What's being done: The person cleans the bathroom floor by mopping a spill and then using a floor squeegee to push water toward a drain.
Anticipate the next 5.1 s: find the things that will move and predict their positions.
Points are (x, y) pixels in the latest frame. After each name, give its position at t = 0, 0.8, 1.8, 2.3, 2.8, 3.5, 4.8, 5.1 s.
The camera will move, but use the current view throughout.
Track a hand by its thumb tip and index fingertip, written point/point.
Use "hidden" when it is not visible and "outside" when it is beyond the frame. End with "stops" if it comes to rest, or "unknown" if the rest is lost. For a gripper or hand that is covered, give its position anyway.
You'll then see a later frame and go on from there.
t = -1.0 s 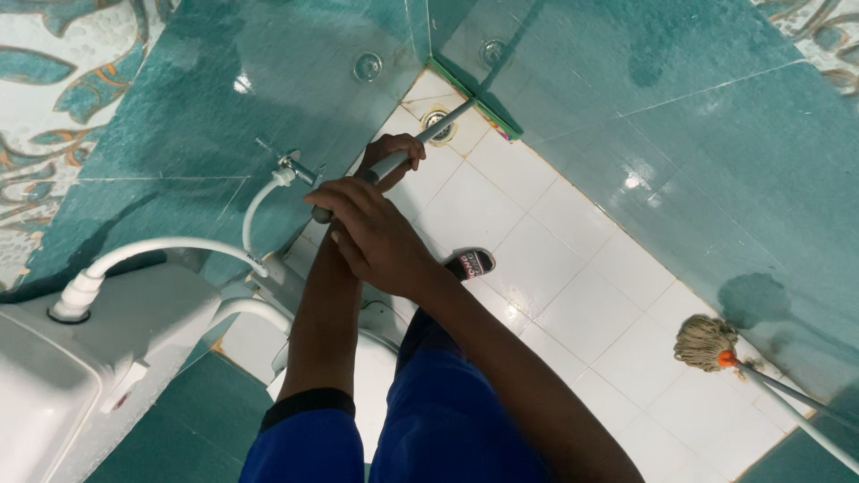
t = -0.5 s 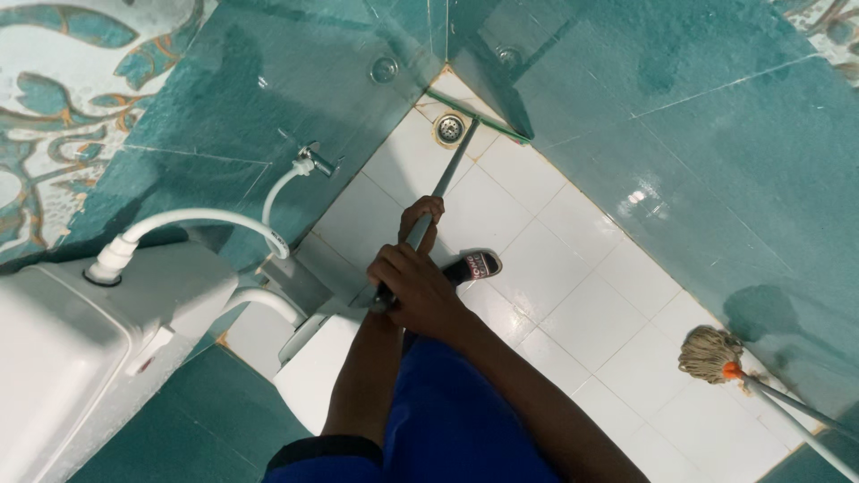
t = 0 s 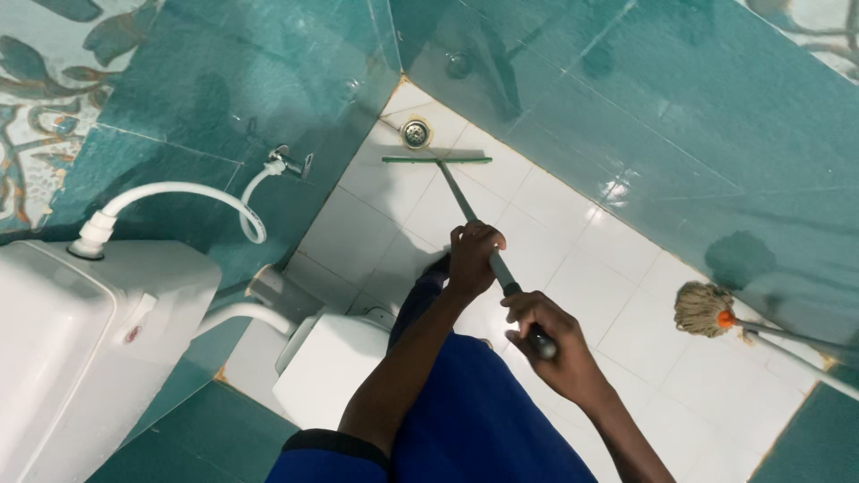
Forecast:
green floor squeegee with grey handle: (463, 204) (456, 213) (447, 92) (443, 126) (507, 185) (658, 469) outside outside
left hand: (498, 254)/(500, 250) (505, 270)/(505, 269) (437, 146)/(442, 129) (434, 183)/(433, 166) (530, 249)/(532, 242) (583, 478)/(587, 467) outside outside
right hand: (508, 337)/(525, 336) (547, 330)/(545, 345) (387, 181)/(385, 147) (370, 238)/(389, 223) (539, 308)/(551, 308) outside outside outside

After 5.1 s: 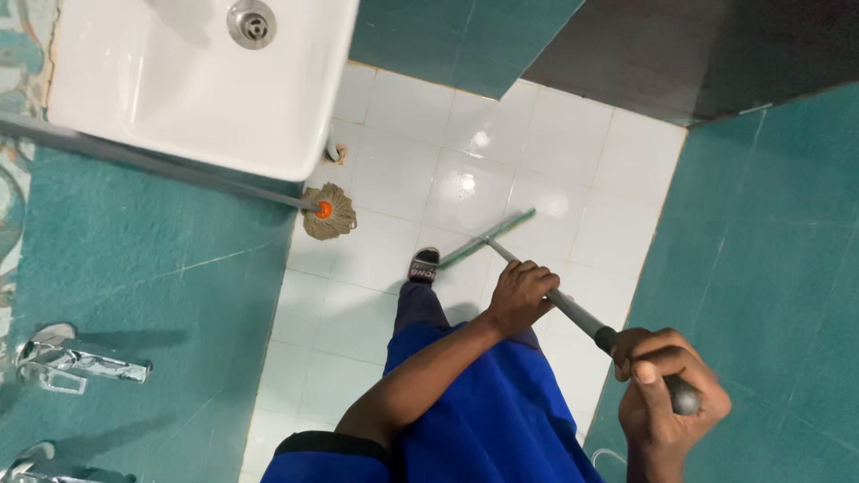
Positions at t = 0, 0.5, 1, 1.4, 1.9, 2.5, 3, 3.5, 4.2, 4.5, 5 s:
green floor squeegee with grey handle: (518, 266) (423, 83) (396, 40) (398, 63) (445, 65) (527, 168) (597, 239) (643, 343) (689, 292) (672, 181) (650, 224)
left hand: (558, 300)/(552, 291) (477, 115)/(472, 114) (443, 59)/(433, 63) (445, 57)/(426, 64) (509, 48)/(503, 82) (594, 164)/(584, 190) (650, 236)/(630, 260) (667, 343)/(646, 351) (690, 316)/(667, 323) (665, 224)/(648, 223) (647, 284)/(634, 284)
right hand: (637, 356)/(630, 378) (553, 128)/(586, 123) (537, 55)/(561, 18) (507, 31)/(539, 24) (559, 32)/(591, 48) (652, 193)/(677, 218) (702, 270)/(709, 302) (725, 407)/(721, 435) (747, 411)/(760, 438) (691, 274)/(697, 298) (701, 333)/(683, 359)

